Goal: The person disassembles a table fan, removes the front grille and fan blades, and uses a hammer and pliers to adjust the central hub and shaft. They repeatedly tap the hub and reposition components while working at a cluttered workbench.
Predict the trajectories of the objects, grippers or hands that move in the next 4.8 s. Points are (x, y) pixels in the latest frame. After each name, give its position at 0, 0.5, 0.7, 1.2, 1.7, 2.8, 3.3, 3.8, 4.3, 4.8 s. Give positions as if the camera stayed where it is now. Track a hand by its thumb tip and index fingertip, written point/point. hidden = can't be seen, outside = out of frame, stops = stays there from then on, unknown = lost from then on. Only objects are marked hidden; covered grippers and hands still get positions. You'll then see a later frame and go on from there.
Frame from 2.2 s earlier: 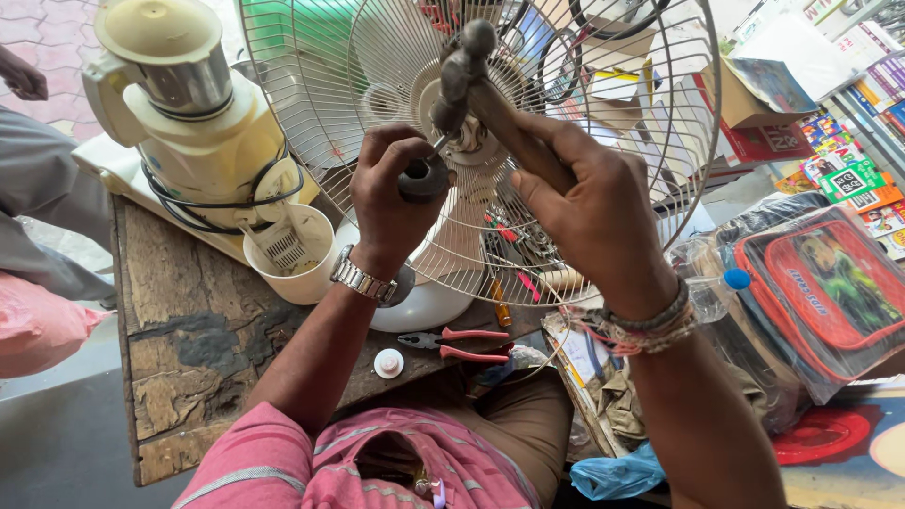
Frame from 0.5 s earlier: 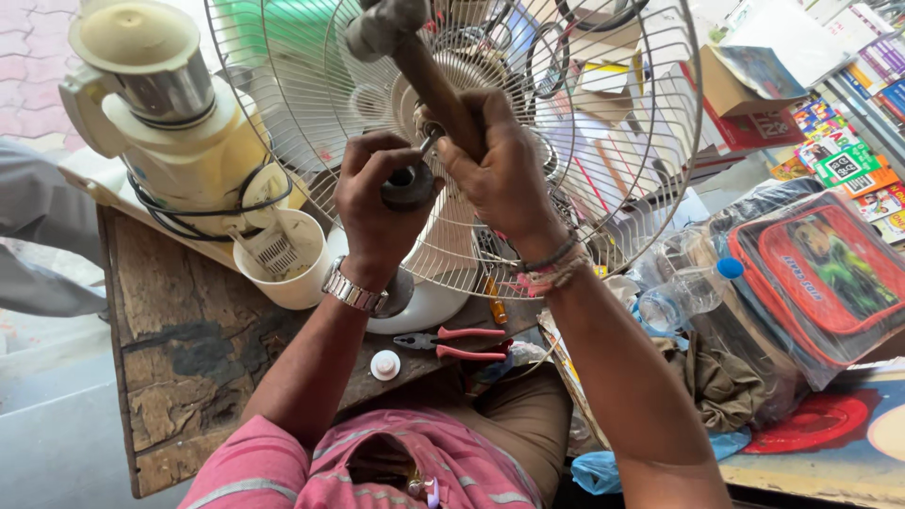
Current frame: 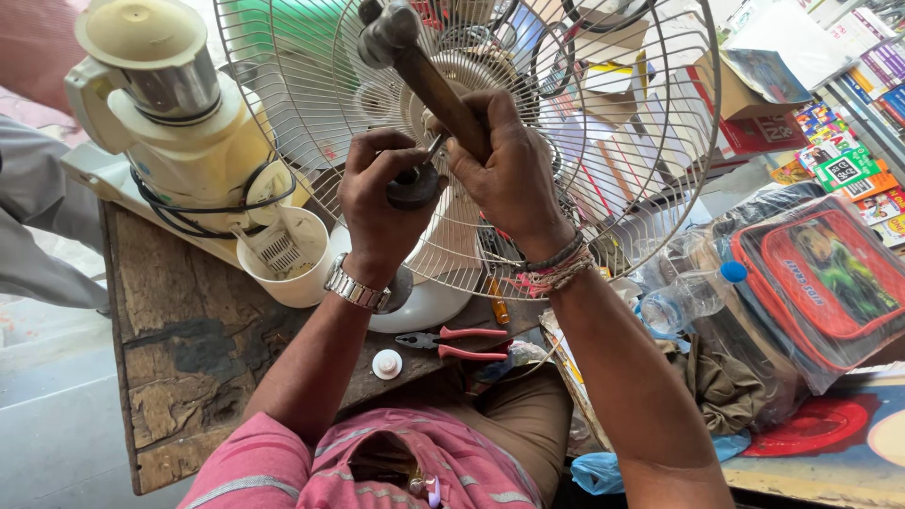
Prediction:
ball-peen hammer with wooden handle: (424, 78) (507, 131) (512, 124) (490, 143) (526, 120) (525, 135) (577, 118) (582, 177) (561, 372) (550, 319)
metal pipe stand with flanged ends: (412, 188) (411, 186) (412, 187) (416, 188) (418, 184) (416, 190) (414, 192) (407, 196) (324, 280) (223, 282)
left hand: (446, 182)/(423, 155) (450, 180)/(424, 151) (450, 178)/(425, 152) (445, 175)/(424, 154) (447, 175)/(424, 155) (446, 177)/(422, 157) (445, 177)/(420, 161) (447, 185)/(402, 138) (354, 255)/(298, 209) (231, 274)/(190, 246)
right hand: (451, 140)/(465, 109) (528, 199)/(542, 140) (525, 192)/(537, 133) (517, 194)/(529, 144) (541, 197)/(559, 145) (538, 203)/(555, 153) (552, 194)/(581, 148) (572, 263)/(616, 218) (569, 421)/(589, 390) (547, 341)/(558, 325)

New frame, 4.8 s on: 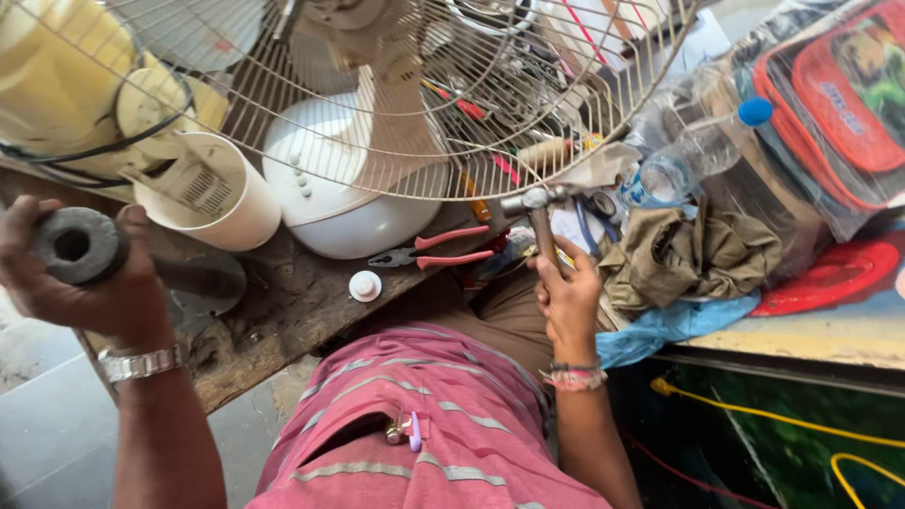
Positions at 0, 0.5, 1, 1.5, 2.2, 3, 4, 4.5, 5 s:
ball-peen hammer with wooden handle: (543, 233) (529, 247) (516, 304) (421, 261) (361, 134) (357, 210) (396, 291) (411, 295) (537, 246)
metal pipe stand with flanged ends: (106, 254) (142, 259) stops
left hand: (134, 238)/(54, 215) (229, 219)/(150, 182) (318, 49)/(292, 69) (327, 41)/(302, 105) (294, 36)/(275, 68) (299, 42)/(271, 66) (301, 36)/(282, 103) (325, 67)/outside unknown
right hand: (540, 260)/(553, 238) (536, 254)/(534, 248) (499, 335)/(502, 310) (435, 284)/(405, 277) (393, 159)/(344, 172) (374, 228)/(345, 230) (397, 301)/(385, 302) (412, 310)/(406, 312) (529, 250)/(528, 255)

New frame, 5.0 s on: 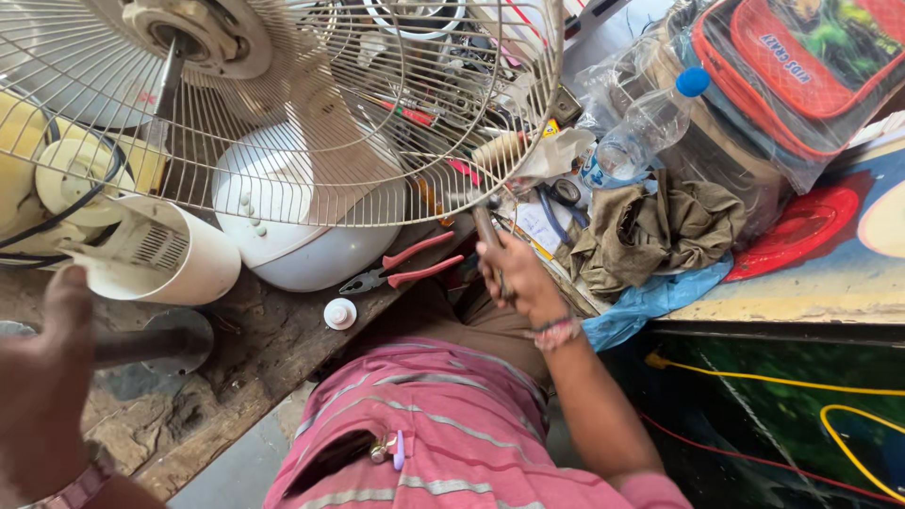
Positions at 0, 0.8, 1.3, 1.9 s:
ball-peen hammer with wooden handle: (488, 238) (442, 226) stops
metal pipe stand with flanged ends: (113, 348) (219, 342) (571, 200) (606, 158)
right hand: (480, 243)/(482, 248) (429, 352)/(424, 341) (493, 365)/(491, 354) (528, 327)/(523, 315)

